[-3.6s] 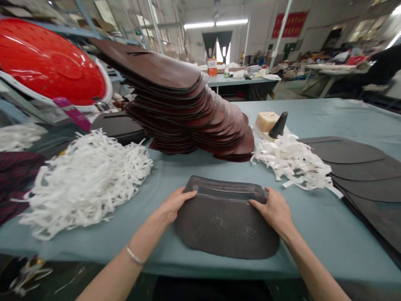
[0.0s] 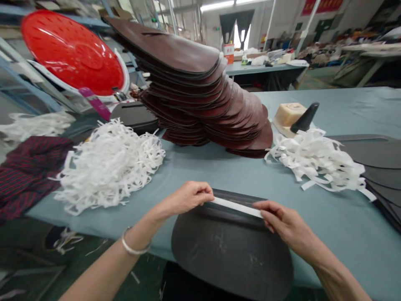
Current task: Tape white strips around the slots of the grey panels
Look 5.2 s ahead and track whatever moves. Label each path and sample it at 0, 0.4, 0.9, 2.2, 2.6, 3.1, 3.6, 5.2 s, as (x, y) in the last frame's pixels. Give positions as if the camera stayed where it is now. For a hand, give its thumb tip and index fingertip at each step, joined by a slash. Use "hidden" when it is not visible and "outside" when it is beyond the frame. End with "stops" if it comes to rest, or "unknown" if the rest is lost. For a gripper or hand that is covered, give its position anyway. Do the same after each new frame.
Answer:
wide white tape strip: (237, 207) (234, 224) (234, 206) (234, 203) (223, 198) (219, 201) (213, 198) (213, 198)
left hand: (214, 200)/(213, 202) (199, 216)/(196, 221) (196, 197)/(195, 202) (199, 197)/(196, 198) (204, 208)/(209, 195) (200, 206)/(200, 195) (196, 198)/(203, 185) (163, 200)/(166, 191)
right hand: (258, 210)/(253, 210) (275, 233)/(277, 240) (273, 216)/(275, 223) (277, 215)/(278, 219) (242, 214)/(233, 206) (215, 194)/(219, 196) (203, 195)/(199, 193) (244, 226)/(240, 213)

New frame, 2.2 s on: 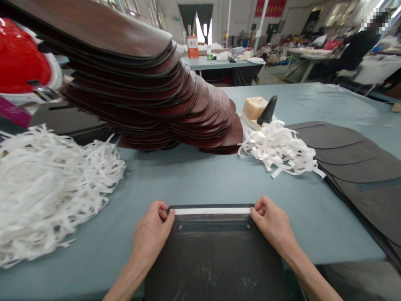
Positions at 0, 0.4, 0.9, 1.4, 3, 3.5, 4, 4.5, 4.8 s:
wide white tape strip: (212, 211) (203, 207) (205, 209) (201, 205) stops
narrow white tape strip: hidden hidden hidden hidden hidden hidden (113, 167) (177, 191) (183, 197)
left hand: (173, 210)/(170, 211) (180, 222)/(185, 205) (175, 221)/(174, 208) (170, 213)/(176, 196) (125, 227)/(129, 214) (101, 218)/(107, 206) (103, 181)/(100, 165) (127, 175)/(129, 167) (173, 200)/(175, 210)
right hand: (255, 209)/(257, 213) (222, 218)/(213, 211) (192, 202)/(197, 203) (178, 207)/(173, 205) (226, 230)/(220, 217) (176, 204)/(177, 196) (113, 165)/(116, 168) (176, 180)/(182, 188) (191, 201)/(192, 202)

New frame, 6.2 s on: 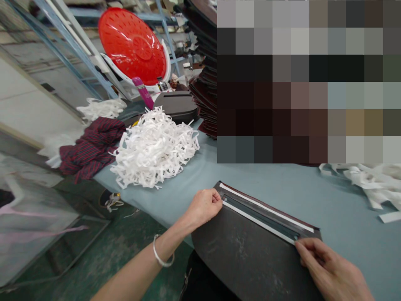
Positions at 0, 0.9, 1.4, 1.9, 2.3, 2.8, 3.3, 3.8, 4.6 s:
grey slotted panel with brown reverse: (252, 247) (252, 247) (252, 247) (252, 247) (252, 247) (237, 230) (235, 233) (235, 233) (244, 241)
narrow white tape strip: (258, 222) (261, 223) (257, 222) (250, 218) (241, 217) stops
left hand: (217, 202)/(220, 205) (227, 218)/(234, 206) (248, 238)/(249, 215) (253, 244)/(263, 220) (223, 201)/(220, 186) (211, 180)/(207, 169) (215, 197)/(215, 192) (217, 198)/(224, 192) (222, 206)/(227, 194)
right hand: (297, 246)/(298, 251) (305, 247)/(307, 258) (307, 249)/(308, 256) (283, 242)/(269, 227) (269, 228)/(263, 231) (267, 223)/(264, 221) (234, 198)/(232, 200) (229, 202)/(223, 201) (287, 253)/(277, 242)

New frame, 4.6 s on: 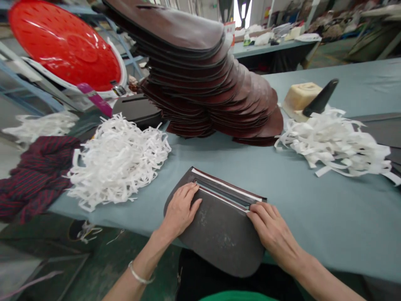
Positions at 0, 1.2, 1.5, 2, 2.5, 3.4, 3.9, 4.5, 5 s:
grey slotted panel with brown reverse: (218, 222) (205, 188) (207, 193) stops
narrow white tape strip: hidden hidden hidden (199, 159) (217, 197) (211, 212) (213, 212) stops
left hand: (198, 198)/(201, 186) (197, 182)/(204, 176) (164, 159)/(164, 147) (156, 156)/(156, 150) (200, 196)/(202, 203) (175, 208)/(177, 212) (176, 209)/(179, 212) (179, 212)/(182, 210) (191, 228)/(196, 210)
right hand: (253, 221)/(246, 215) (207, 206)/(209, 208) (170, 146)/(171, 143) (209, 160)/(212, 164) (236, 193)/(241, 200) unknown

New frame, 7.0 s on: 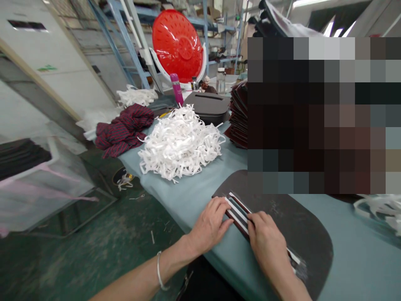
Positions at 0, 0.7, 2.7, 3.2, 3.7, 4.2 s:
grey slotted panel with brown reverse: (279, 227) (279, 227) hidden (276, 45) stops
right hand: (251, 221)/(246, 222) (293, 287)/(278, 263) outside unknown

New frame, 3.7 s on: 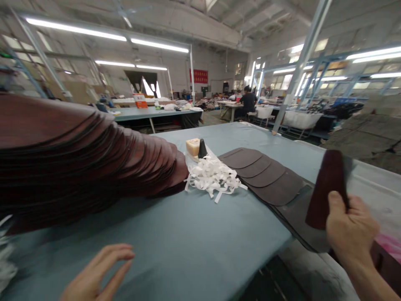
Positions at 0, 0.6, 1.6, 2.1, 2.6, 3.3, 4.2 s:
grey slotted panel with brown reverse: (261, 249) outside outside outside (159, 288) outside outside

